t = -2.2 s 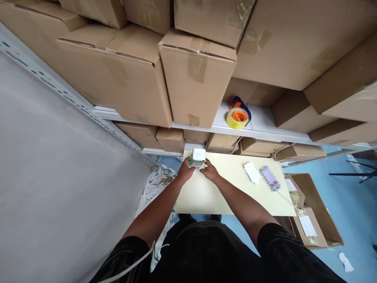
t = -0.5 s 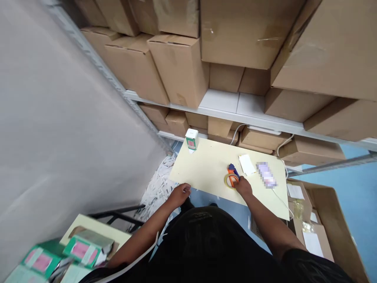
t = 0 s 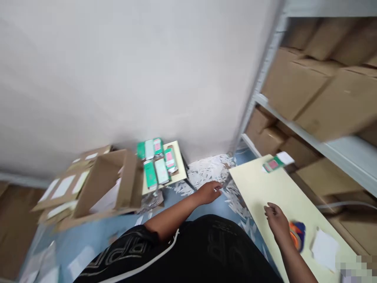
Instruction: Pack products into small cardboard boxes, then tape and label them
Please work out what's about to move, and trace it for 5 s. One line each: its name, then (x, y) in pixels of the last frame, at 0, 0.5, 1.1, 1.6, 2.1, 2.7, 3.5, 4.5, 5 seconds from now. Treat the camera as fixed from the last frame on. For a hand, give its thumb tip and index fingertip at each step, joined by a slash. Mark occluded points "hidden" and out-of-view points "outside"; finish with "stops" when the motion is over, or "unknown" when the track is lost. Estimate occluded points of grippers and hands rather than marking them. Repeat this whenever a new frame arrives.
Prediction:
small cardboard box with white labels: (64, 189) (64, 189) (64, 189) (57, 191) outside (133, 183) (258, 174) (267, 180) (272, 179)
left hand: (221, 193)/(223, 190) (133, 209)/(139, 200) (51, 224)/(48, 215) (50, 206)/(58, 196) outside (96, 180)/(107, 172) (243, 144)/(250, 148) (258, 164)/(264, 162) (261, 162)/(264, 164)
right hand: (266, 207)/(267, 205) (173, 188)/(178, 183) (112, 195)/(121, 191) (73, 213)/(86, 210) (77, 206)/(89, 199) (164, 200)/(174, 190) (252, 196)/(263, 200) (277, 208)/(280, 196) (281, 199)/(286, 201)

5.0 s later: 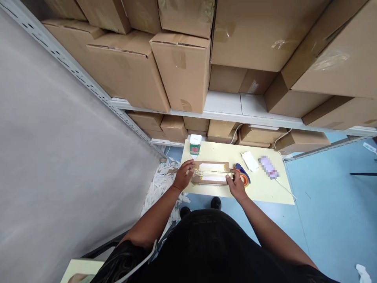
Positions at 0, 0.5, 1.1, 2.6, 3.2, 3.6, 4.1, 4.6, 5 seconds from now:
blue and orange tape dispenser: (243, 176) (239, 175) (236, 174) (208, 164) (211, 166) (224, 173) (221, 171) (234, 167) (249, 174)
small cardboard box with white labels: (211, 173) (212, 171) (215, 171) (196, 174) (196, 174) (196, 174) (202, 170) (212, 165) (218, 167)
left hand: (193, 169)/(196, 166) (202, 172)/(206, 170) (204, 173)/(208, 170) (192, 159)/(195, 163) (196, 162)/(194, 165) (186, 171)/(185, 174) (203, 183)/(203, 164) (206, 179)/(203, 159) (209, 181)/(208, 160)
right hand: (228, 176)/(229, 170) (242, 178)/(243, 173) (241, 174)/(243, 173) (214, 169)/(209, 160) (219, 170)/(211, 161) (230, 175)/(224, 168) (229, 173)/(221, 165) (242, 168)/(236, 160) (257, 174)/(250, 166)

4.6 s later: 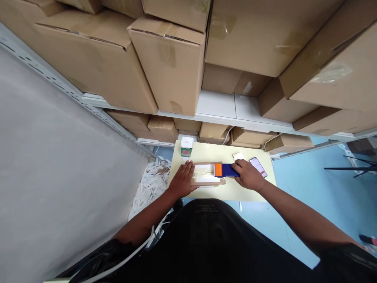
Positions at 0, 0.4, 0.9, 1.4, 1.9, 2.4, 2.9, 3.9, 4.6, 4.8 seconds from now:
blue and orange tape dispenser: (227, 171) (242, 175) (234, 179) (238, 175) (244, 188) (233, 182) (237, 186) (239, 187) (234, 179) (237, 179)
small cardboard box with white labels: (205, 175) (212, 176) (213, 176) (216, 177) (213, 177) (212, 180) (216, 176) (218, 181) (221, 184) (223, 184)
left hand: (198, 186)/(195, 165) (201, 187)/(200, 165) (201, 187)/(200, 166) (203, 186)/(203, 166) (202, 186)/(200, 167) (198, 178)/(190, 166) (200, 182)/(193, 174) (199, 183)/(195, 181) stops
right hand: (235, 174)/(230, 166) (248, 178)/(242, 170) (241, 181)/(234, 171) (248, 177)/(237, 169) (247, 188)/(244, 180) (235, 187)/(231, 180) (239, 191)/(234, 185) (240, 191)/(234, 185) (237, 182)/(237, 179) (240, 180)/(242, 177)

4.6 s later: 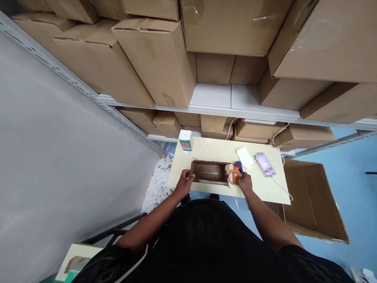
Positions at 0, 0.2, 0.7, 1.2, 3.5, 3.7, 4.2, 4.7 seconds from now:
small cardboard box with white labels: (209, 174) (210, 174) (209, 172) (184, 192) outside outside outside outside
left hand: (193, 174)/(191, 174) (192, 173)/(191, 173) (196, 177)/(194, 172) (170, 197)/(171, 189) outside unknown

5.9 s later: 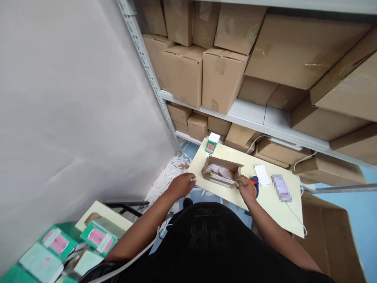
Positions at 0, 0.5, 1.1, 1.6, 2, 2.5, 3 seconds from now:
green and white product box: (212, 143) (214, 141) (212, 135) (224, 168) (221, 168) (222, 166) (226, 162)
left hand: (195, 181)/(196, 180) (219, 139)/(211, 134) (211, 128)/(205, 125) (213, 155)/(209, 154) (207, 163)/(209, 161) (208, 158)/(211, 154) (210, 157)/(210, 148)
right hand: (239, 180)/(240, 177) (246, 183)/(245, 182) (249, 174)/(247, 174) (240, 167)/(240, 167) (235, 170)/(235, 169) (238, 167)/(237, 165) (239, 167)/(237, 167)

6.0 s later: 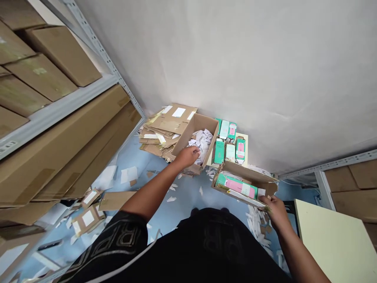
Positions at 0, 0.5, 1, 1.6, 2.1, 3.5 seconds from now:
green and white product box: (240, 187) (234, 174) (235, 157) (230, 170) (265, 204) (360, 248)
small cardboard box with white labels: (244, 185) (238, 172) (239, 156) (234, 167) (270, 204) (374, 252)
crumpled white paper wad: hidden hidden (196, 132) (225, 160) (254, 196) (349, 235)
left hand: (199, 154)/(199, 152) (195, 147)/(194, 138) (197, 136)/(195, 134) (214, 144)/(219, 138) (256, 178)/(260, 174) (353, 225)/(357, 227)
right hand: (260, 196)/(260, 200) (251, 177)/(252, 182) (252, 160)/(252, 164) (247, 180)/(247, 184) (282, 229)/(280, 231) (371, 277)/outside

